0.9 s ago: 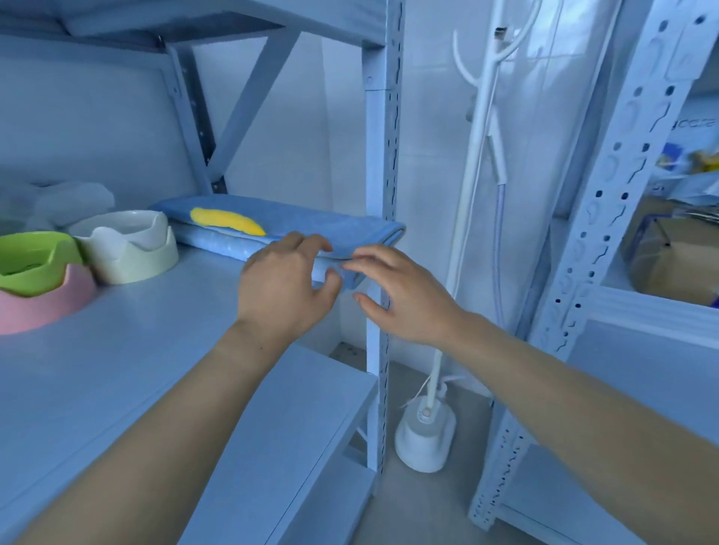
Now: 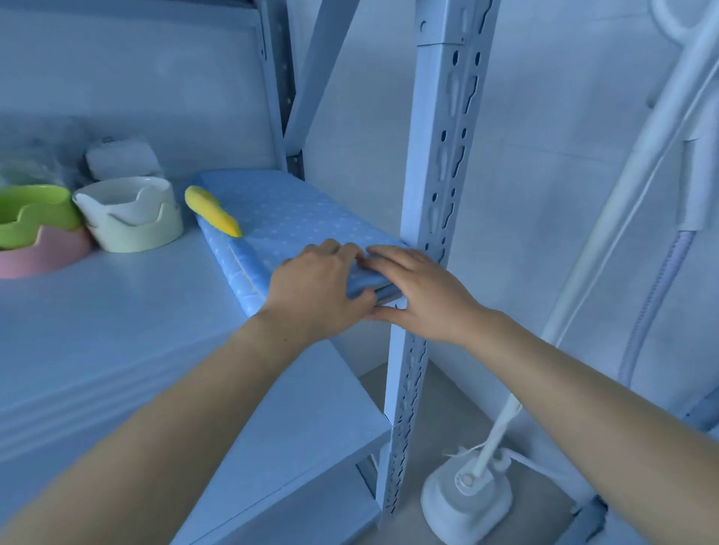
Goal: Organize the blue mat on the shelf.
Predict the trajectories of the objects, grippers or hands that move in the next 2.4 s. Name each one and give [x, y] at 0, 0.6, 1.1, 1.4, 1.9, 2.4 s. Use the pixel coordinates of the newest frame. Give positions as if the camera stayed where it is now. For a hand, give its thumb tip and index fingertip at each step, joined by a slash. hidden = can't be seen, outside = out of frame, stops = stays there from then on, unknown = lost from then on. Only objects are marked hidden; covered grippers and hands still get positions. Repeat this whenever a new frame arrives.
blue polka-dot mat with yellow hook: [290, 225] [305, 226] [299, 215] [292, 208] [274, 194] [267, 188]
left hand: [371, 286]/[361, 256] [359, 291]/[328, 272] [346, 272]/[319, 255] [334, 260]/[310, 244] [310, 240]/[291, 227] [300, 233]/[284, 220]
right hand: [359, 312]/[360, 258] [362, 297]/[355, 265] [346, 277]/[337, 245] [334, 264]/[326, 235] [312, 245]/[304, 220] [300, 237]/[295, 214]

